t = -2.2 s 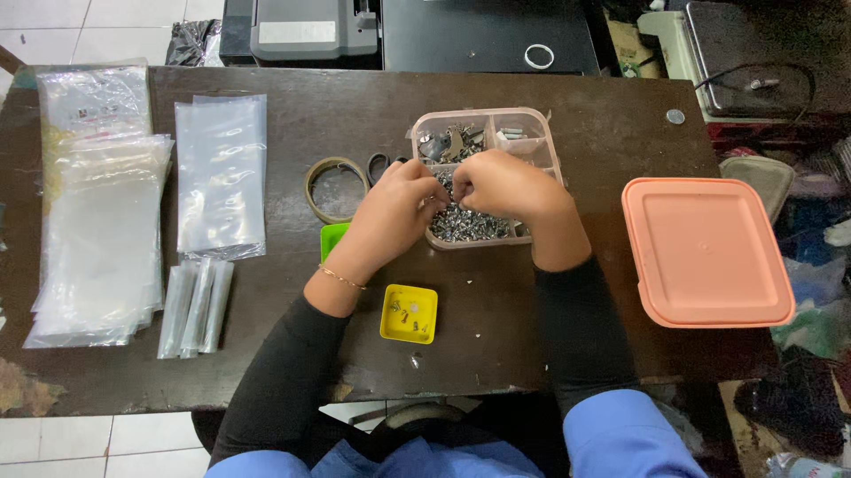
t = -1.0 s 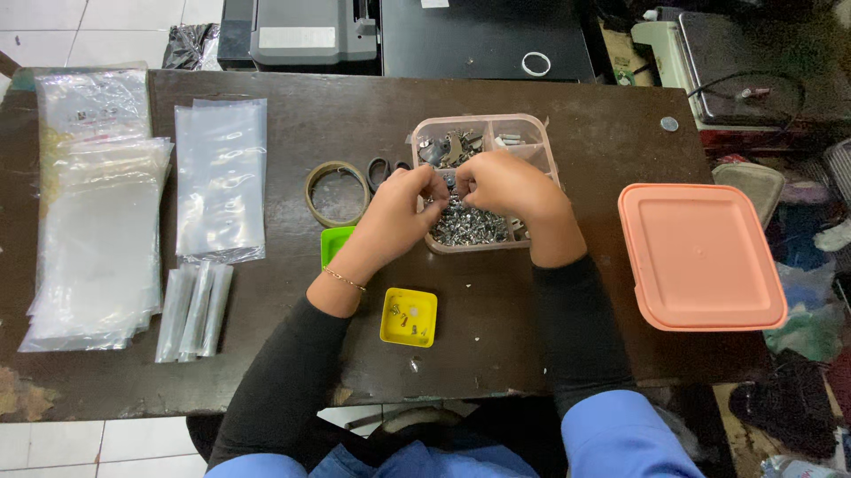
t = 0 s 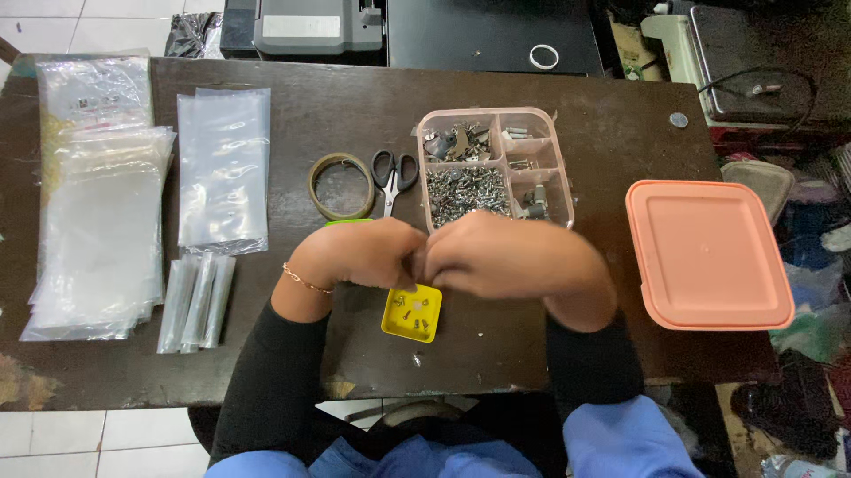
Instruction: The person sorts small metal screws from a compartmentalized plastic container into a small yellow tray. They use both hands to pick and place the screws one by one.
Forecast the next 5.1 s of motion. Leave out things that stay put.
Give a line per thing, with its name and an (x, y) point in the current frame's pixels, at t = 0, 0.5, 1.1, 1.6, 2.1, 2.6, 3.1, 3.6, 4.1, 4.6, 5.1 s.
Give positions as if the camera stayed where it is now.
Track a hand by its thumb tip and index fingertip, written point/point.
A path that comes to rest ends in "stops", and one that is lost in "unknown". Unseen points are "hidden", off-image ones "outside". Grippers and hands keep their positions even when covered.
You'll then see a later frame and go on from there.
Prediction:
clear pink compartment container: (493, 175) (493, 175) (493, 175) (493, 175) (493, 175) (493, 175) (493, 175) (493, 175) (475, 193) stops
left hand: (413, 288)/(411, 276) (429, 205)/(430, 197) (428, 208)/(431, 201) (430, 209)/(430, 202) (429, 200)/(430, 198) (427, 183)/(429, 182) (443, 208)/(442, 206) (461, 227)/(439, 239) (434, 216)/(431, 210) (432, 222)/(429, 216) (433, 207)/(428, 202)
right hand: (435, 280)/(427, 288) (474, 183)/(472, 185) (473, 172)/(478, 167) (470, 180)/(475, 185) (467, 192)/(480, 194) (451, 233)/(448, 234) (436, 273)/(430, 276) (486, 201)/(490, 204) (460, 211)/(458, 215) (464, 217)/(464, 213) (464, 197)/(459, 192)

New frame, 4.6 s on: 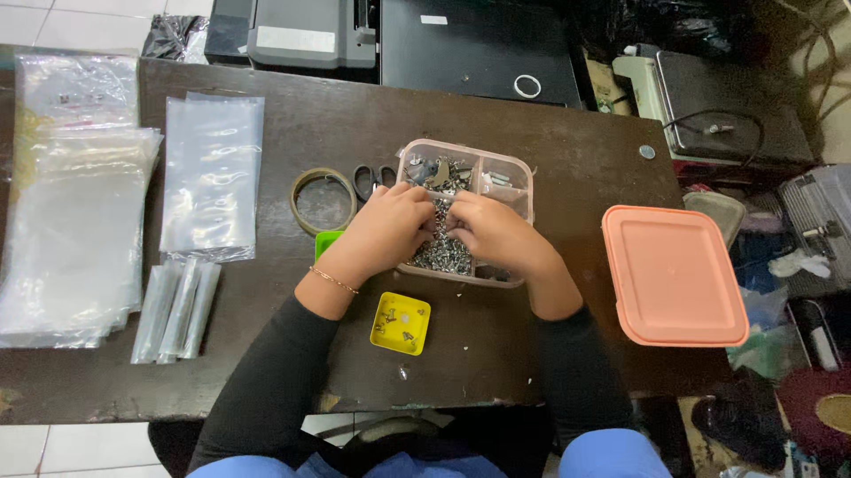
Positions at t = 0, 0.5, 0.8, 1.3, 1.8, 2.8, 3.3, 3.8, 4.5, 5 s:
left hand: (422, 237)/(420, 231) (426, 223)/(421, 218) (427, 218)/(428, 206) (431, 223)/(437, 215) (413, 282)/(420, 280) (422, 237)/(425, 229) (425, 246)/(425, 238) (428, 241)/(419, 233) (412, 290)/(408, 287) (406, 270)/(404, 264)
right hand: (455, 233)/(456, 230) (457, 215)/(452, 209) (463, 211)/(450, 207) (462, 210)/(451, 206) (462, 207)/(451, 205) (451, 240)/(452, 232) (451, 233)/(455, 226) (454, 236)/(453, 234) (436, 309)/(434, 307) (424, 300)/(417, 303)

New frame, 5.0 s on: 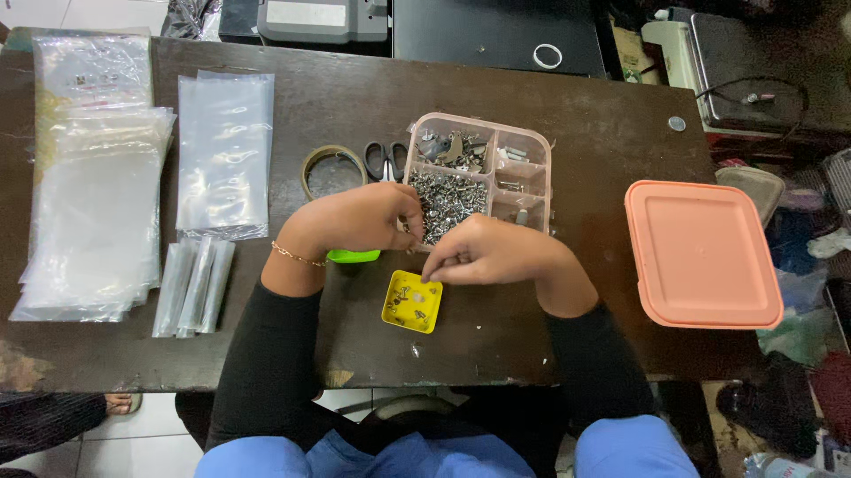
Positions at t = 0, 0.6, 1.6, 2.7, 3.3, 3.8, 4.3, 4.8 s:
left hand: (415, 248)/(413, 242) (396, 160)/(391, 161) (425, 216)/(421, 206) (430, 226)/(425, 215) (415, 279)/(419, 276) (429, 201)/(423, 191) (440, 193)/(437, 185) (426, 202)/(425, 195)
right hand: (434, 278)/(426, 281) (458, 197)/(448, 198) (445, 208)/(458, 204) (460, 195)/(457, 190) (441, 290)/(439, 274) (459, 207)/(453, 203) (453, 216)/(452, 208) (438, 224)/(446, 217)

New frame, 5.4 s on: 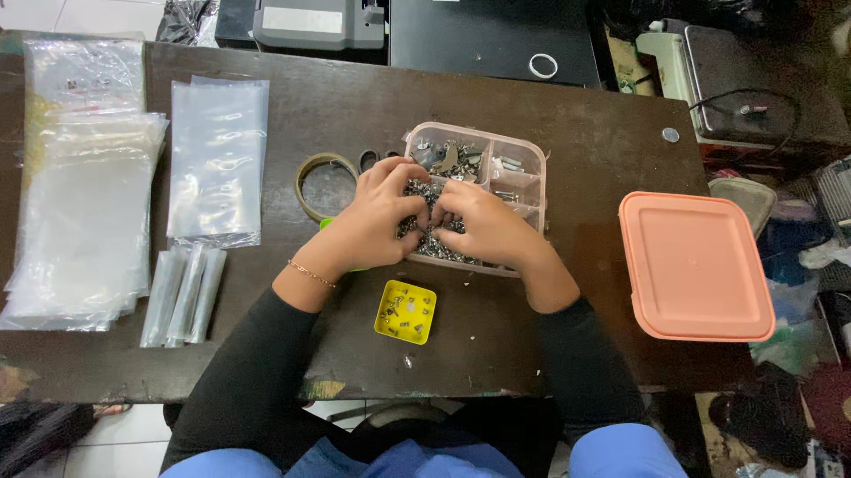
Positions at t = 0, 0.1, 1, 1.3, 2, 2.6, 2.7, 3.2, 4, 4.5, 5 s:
left hand: (417, 241)/(414, 227) (418, 241)/(417, 228) (430, 240)/(422, 228) (424, 239)/(427, 230) (400, 302)/(408, 279) (414, 231)/(412, 221) (417, 232)/(413, 223) (407, 230)/(406, 225) (409, 240)/(404, 230) (412, 239)/(406, 225) (416, 230)/(408, 221)
right hand: (439, 234)/(440, 224) (437, 230)/(438, 226) (453, 216)/(450, 206) (451, 242)/(444, 229) (432, 301)/(433, 293) (450, 225)/(447, 219) (447, 233)/(447, 226) (434, 228)/(447, 229) (441, 220)/(439, 216) stops

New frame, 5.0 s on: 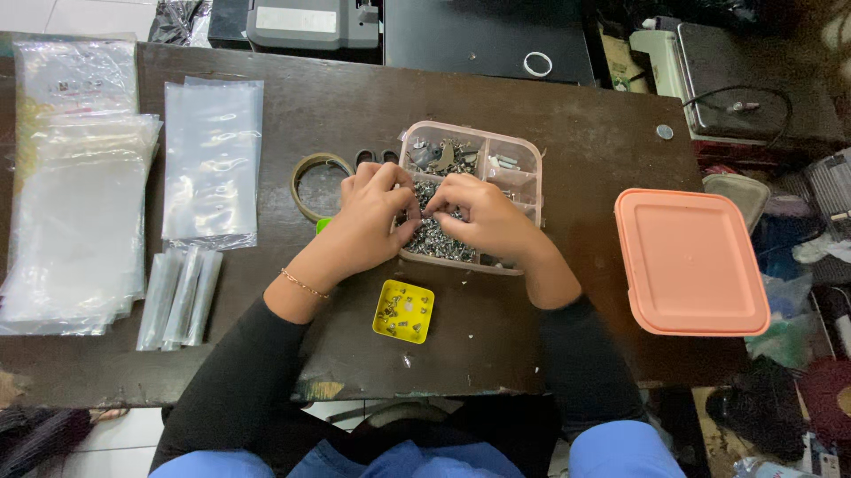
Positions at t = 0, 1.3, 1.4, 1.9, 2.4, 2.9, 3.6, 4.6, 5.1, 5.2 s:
clear pink compartment container: (471, 198) (480, 180) (481, 181) (481, 181) (481, 181) (481, 181) (465, 195) stops
left hand: (413, 230)/(405, 220) (401, 258)/(400, 263) (410, 251)/(410, 256) (393, 209)/(397, 203) (393, 205)/(396, 202) (409, 231)/(408, 222) (421, 245)/(396, 248) (412, 217)/(404, 213) stops
right hand: (436, 216)/(430, 213) (448, 246)/(436, 246) (441, 257)/(433, 256) (427, 269)/(426, 276) (431, 287)/(425, 289) (403, 350)/(382, 291) (466, 198)/(458, 197) (438, 223)/(440, 214) (440, 208)/(439, 206) (442, 204)/(439, 197)

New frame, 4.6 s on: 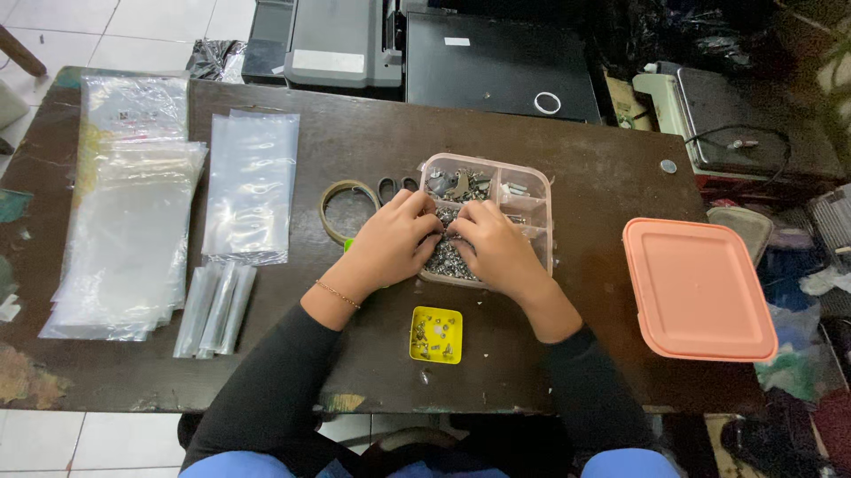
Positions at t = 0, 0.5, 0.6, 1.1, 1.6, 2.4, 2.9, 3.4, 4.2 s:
left hand: (433, 240)/(427, 236) (434, 239)/(429, 233) (433, 237)/(429, 233) (431, 236)/(429, 230) (430, 234)/(428, 229) (425, 230)/(425, 228) (425, 223)/(431, 220) (414, 229)/(430, 220) (432, 244)/(441, 235)
right hand: (457, 247)/(459, 238) (459, 232)/(459, 230) (461, 229)/(459, 223) (460, 235)/(457, 231) (461, 249)/(464, 246) (446, 326)/(437, 328) (474, 229)/(471, 223) (458, 246)/(461, 240) (458, 244)/(466, 241)

